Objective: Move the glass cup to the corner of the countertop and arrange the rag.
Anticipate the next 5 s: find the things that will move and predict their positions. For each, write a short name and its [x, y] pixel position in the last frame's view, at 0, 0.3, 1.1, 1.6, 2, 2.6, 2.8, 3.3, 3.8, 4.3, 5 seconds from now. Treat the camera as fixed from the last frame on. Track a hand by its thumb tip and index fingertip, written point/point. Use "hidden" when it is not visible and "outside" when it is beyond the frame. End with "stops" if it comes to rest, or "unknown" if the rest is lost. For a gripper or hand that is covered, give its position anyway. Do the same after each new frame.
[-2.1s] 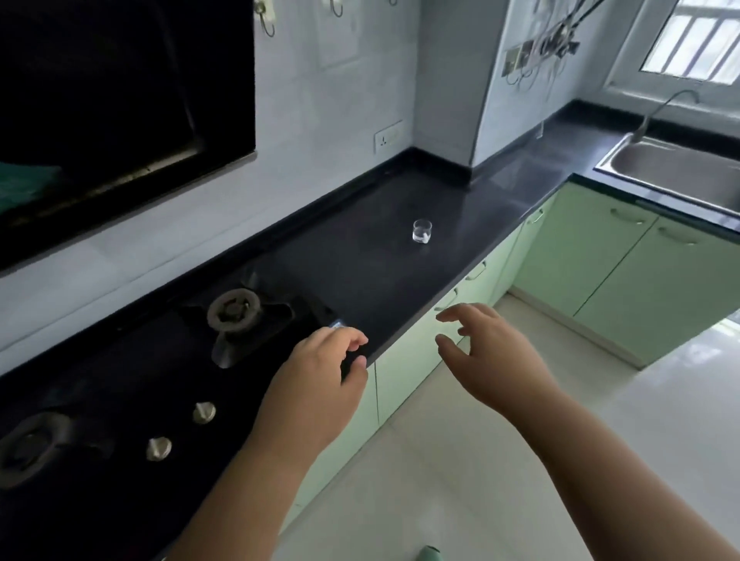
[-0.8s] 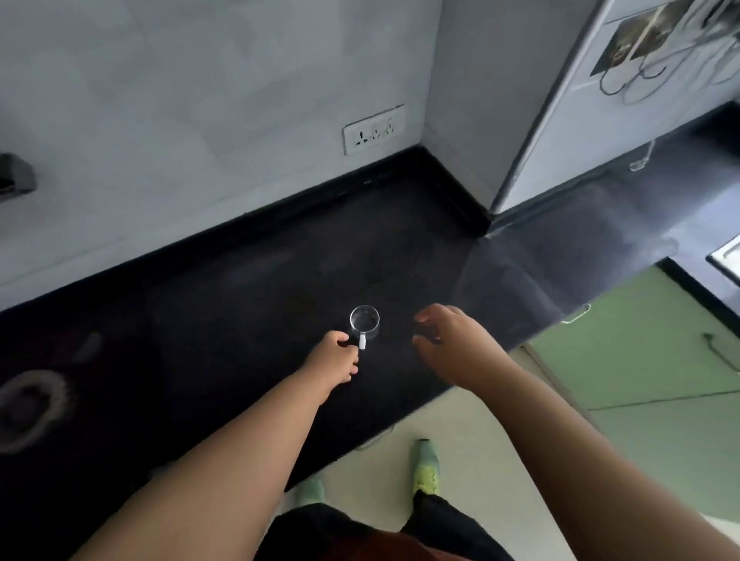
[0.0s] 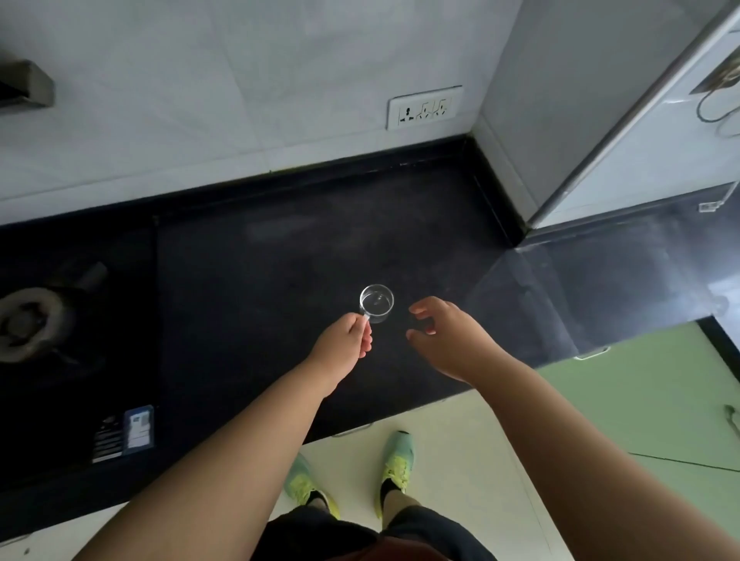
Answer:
small clear glass cup: [376, 302] [384, 275] [151, 441] outside hidden hidden hidden hidden hidden outside outside
left hand: [360, 318]/[369, 338] [351, 292]/[360, 322] [71, 537]/[136, 537] unknown
right hand: [408, 329]/[411, 304] [381, 312]/[385, 246] [138, 547]/[89, 469] unknown

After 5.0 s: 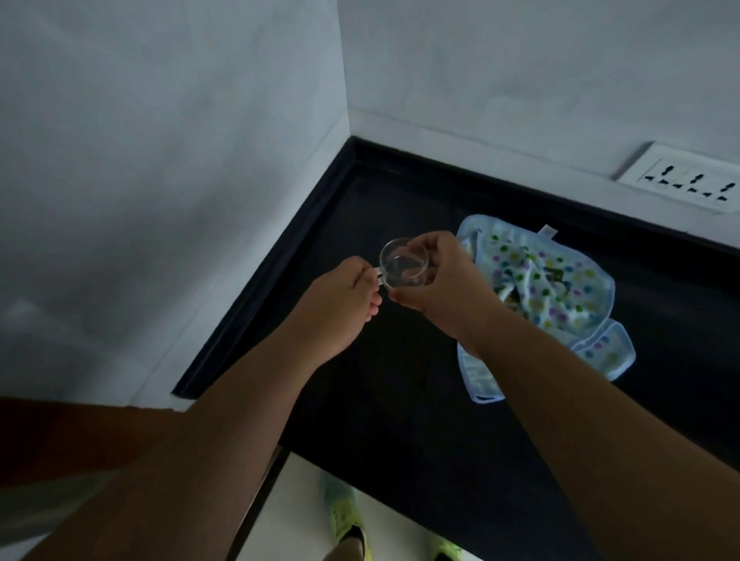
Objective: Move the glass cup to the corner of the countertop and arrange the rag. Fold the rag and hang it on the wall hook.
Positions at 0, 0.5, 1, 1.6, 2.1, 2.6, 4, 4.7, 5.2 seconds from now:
small clear glass cup: [404, 264] [383, 233] [367, 187] [362, 180] [362, 180] [362, 180] hidden hidden hidden
light blue polka-dot rag: [541, 301] [541, 301] [541, 301] [541, 301] [525, 308] [534, 298] hidden hidden hidden
left hand: [370, 270]/[381, 290] [361, 239]/[371, 251] [349, 196]/[358, 206] [356, 196]/[338, 181] [511, 338]/[509, 279] [504, 309]/[516, 279] unknown
right hand: [391, 297]/[412, 247] [377, 251]/[388, 218] [359, 202]/[376, 178] [407, 208]/[409, 181] [535, 338]/[557, 304] [572, 319]/[566, 296] unknown

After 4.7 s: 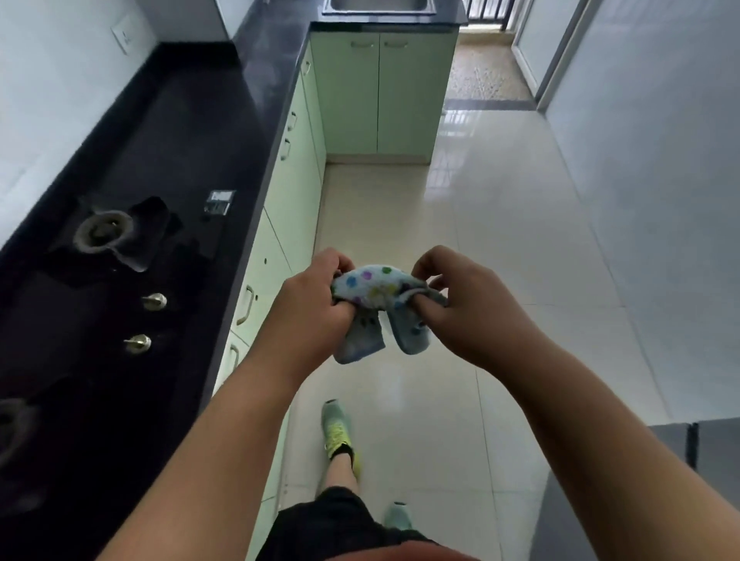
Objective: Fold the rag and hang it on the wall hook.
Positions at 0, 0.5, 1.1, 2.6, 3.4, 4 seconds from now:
light blue polka-dot rag: [379, 301] [393, 109] outside outside outside outside
left hand: [340, 299]/[352, 278] [377, 142]/[382, 126] [382, 37]/[379, 32] [209, 1]/[210, 8] [205, 22]/[189, 15] [191, 38]/[185, 43]
right hand: [415, 294]/[415, 282] [427, 140]/[426, 132] [405, 22]/[399, 19] outside outside [209, 12]/[215, 8]

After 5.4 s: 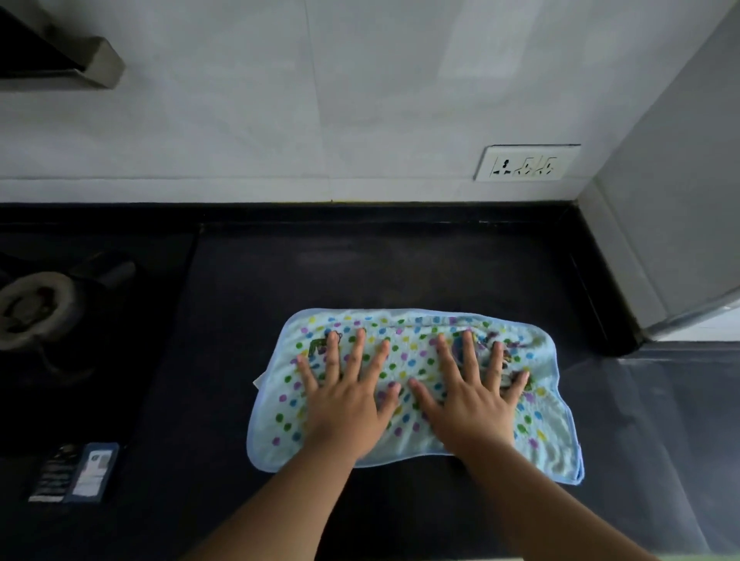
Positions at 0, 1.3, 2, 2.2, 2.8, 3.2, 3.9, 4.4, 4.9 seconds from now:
light blue polka-dot rag: [410, 387] [444, 357] [412, 467] [407, 461] [410, 488] outside hidden outside [454, 396]
left hand: [398, 382]/[383, 338] [434, 363]/[421, 324] [377, 462]/[360, 430] [408, 503]/[366, 461] [362, 409]/[379, 404] [333, 473]/[322, 284] [241, 408]/[329, 287] [247, 330]/[274, 298] [41, 153]/[112, 138]
right hand: [415, 378]/[446, 334] [447, 347]/[471, 315] [422, 434]/[441, 398] [410, 418]/[414, 366] [455, 407]/[475, 417] unknown

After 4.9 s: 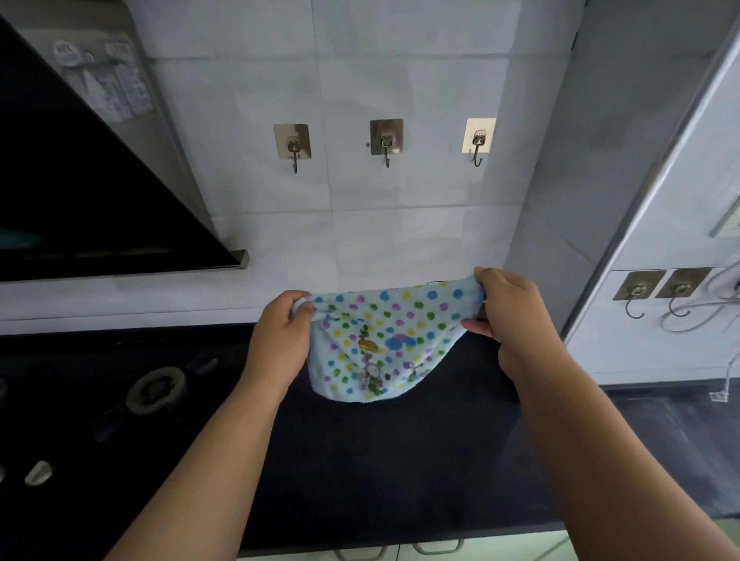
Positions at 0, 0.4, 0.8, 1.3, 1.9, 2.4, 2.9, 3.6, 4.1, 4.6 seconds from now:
light blue polka-dot rag: [384, 341] [395, 341] [393, 383] [385, 372] [377, 431] [374, 458] [368, 440] [363, 462] [363, 456] [363, 435]
left hand: [305, 301]/[317, 297] [312, 310]/[323, 308] [324, 329]/[336, 325] [332, 413]/[330, 407] [321, 457]/[324, 460] [313, 514]/[308, 521] [306, 475]/[315, 453] [303, 462]/[307, 451] [340, 487]/[341, 463] [349, 440]/[352, 433]
right hand: [478, 270]/[465, 284] [478, 275]/[470, 295] [460, 313]/[462, 331] [439, 382]/[449, 398] [434, 451]/[435, 456] [442, 499]/[442, 503] [431, 446]/[427, 444] [420, 434]/[417, 433] [400, 475]/[395, 454] [393, 446]/[382, 436]

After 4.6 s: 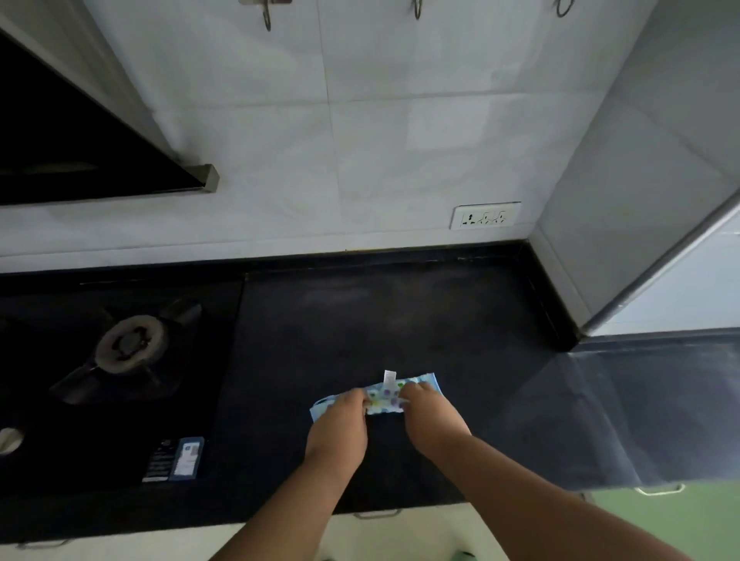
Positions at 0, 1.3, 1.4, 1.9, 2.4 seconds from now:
light blue polka-dot rag: [379, 397] [425, 75] [422, 49] [413, 77] [415, 76]
left hand: [363, 404]/[366, 395] [393, 17]/[412, 13] [394, 4]/outside [382, 11]/[402, 1] [402, 35]/[404, 17]
right hand: [415, 409]/[401, 395] [486, 31]/[455, 31] [482, 19]/[452, 10] [441, 46]/[426, 49] [425, 13]/[410, 7]

